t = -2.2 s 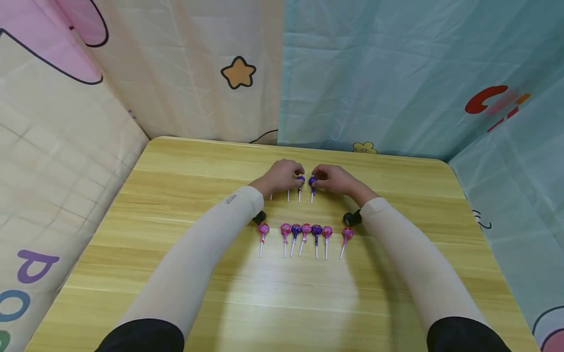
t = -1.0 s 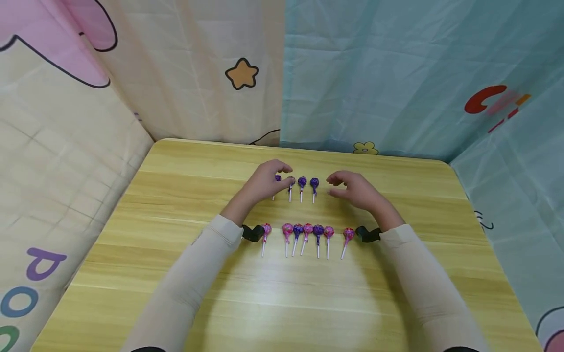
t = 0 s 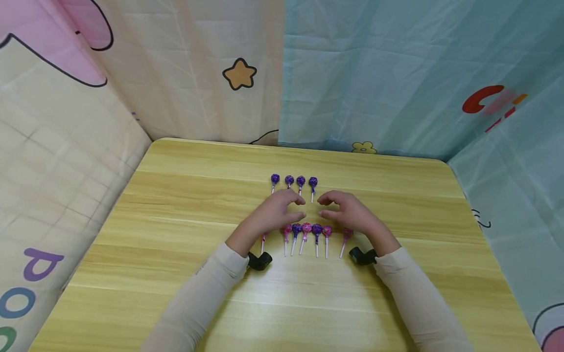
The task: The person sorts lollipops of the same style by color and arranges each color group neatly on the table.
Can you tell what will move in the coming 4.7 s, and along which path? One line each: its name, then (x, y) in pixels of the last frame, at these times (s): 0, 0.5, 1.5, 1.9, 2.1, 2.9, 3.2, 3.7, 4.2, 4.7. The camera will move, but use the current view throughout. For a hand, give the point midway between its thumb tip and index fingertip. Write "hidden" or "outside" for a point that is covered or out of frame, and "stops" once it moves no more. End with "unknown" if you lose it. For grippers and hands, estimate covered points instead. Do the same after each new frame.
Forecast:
left hand: (303, 211) (304, 221) (301, 229) stops
right hand: (317, 209) (317, 218) (315, 228) stops

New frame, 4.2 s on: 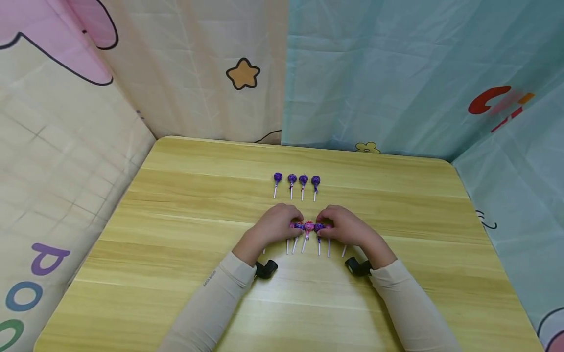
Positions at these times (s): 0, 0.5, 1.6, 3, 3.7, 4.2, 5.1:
purple lollipop: (297, 232) (297, 232) (298, 231) (299, 225) (309, 208) (324, 198) (326, 184)
purple lollipop: (319, 234) (319, 234) (320, 233) (325, 226) (334, 214) (342, 205) (341, 189)
left hand: (302, 227) (301, 228) (302, 228) (303, 222) (314, 205) (327, 195) (330, 179)
right hand: (316, 230) (316, 230) (316, 229) (321, 222) (331, 211) (340, 200) (340, 183)

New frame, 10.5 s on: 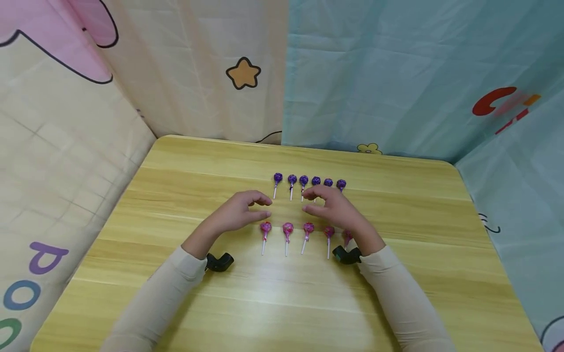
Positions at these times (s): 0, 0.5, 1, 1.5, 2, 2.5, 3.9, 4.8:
left hand: (268, 210) (263, 216) (264, 221) (267, 224) (267, 227) (267, 228) (267, 229) (267, 223)
right hand: (301, 203) (291, 214) (285, 222) (284, 226) stops

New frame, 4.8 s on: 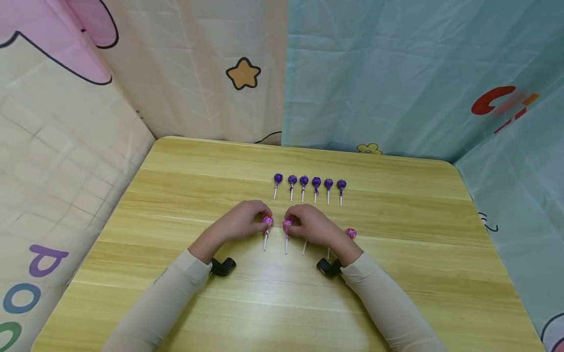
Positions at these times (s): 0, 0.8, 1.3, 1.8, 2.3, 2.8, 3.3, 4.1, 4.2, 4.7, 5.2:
pink lollipop: (267, 228) (272, 218) (275, 215) (274, 213) (274, 214) (274, 214) (274, 214) hidden hidden hidden (273, 211)
pink lollipop: (287, 231) (287, 219) (288, 215) (289, 213) (289, 214) (289, 213) (289, 214) (289, 214) (289, 214) hidden hidden
left hand: (268, 224) (274, 214) (275, 212) (275, 209) (275, 209) (276, 209) (276, 208) (287, 214) (288, 215) (299, 220) (309, 226)
right hand: (283, 228) (283, 215) (285, 212) (285, 210) (285, 210) (286, 210) (287, 209) (299, 211) (301, 211) (310, 216) (322, 222)

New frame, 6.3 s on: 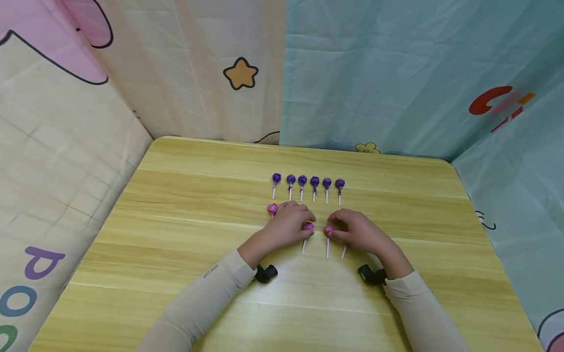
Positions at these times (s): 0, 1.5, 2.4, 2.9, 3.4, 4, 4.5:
pink lollipop: (308, 233) (307, 232) (304, 221) (301, 218) stops
pink lollipop: (329, 236) (328, 234) (319, 223) (315, 219) stops
left hand: (313, 228) (311, 227) (306, 216) (303, 213) (303, 212) stops
right hand: (326, 229) (325, 230) (315, 219) (311, 215) stops

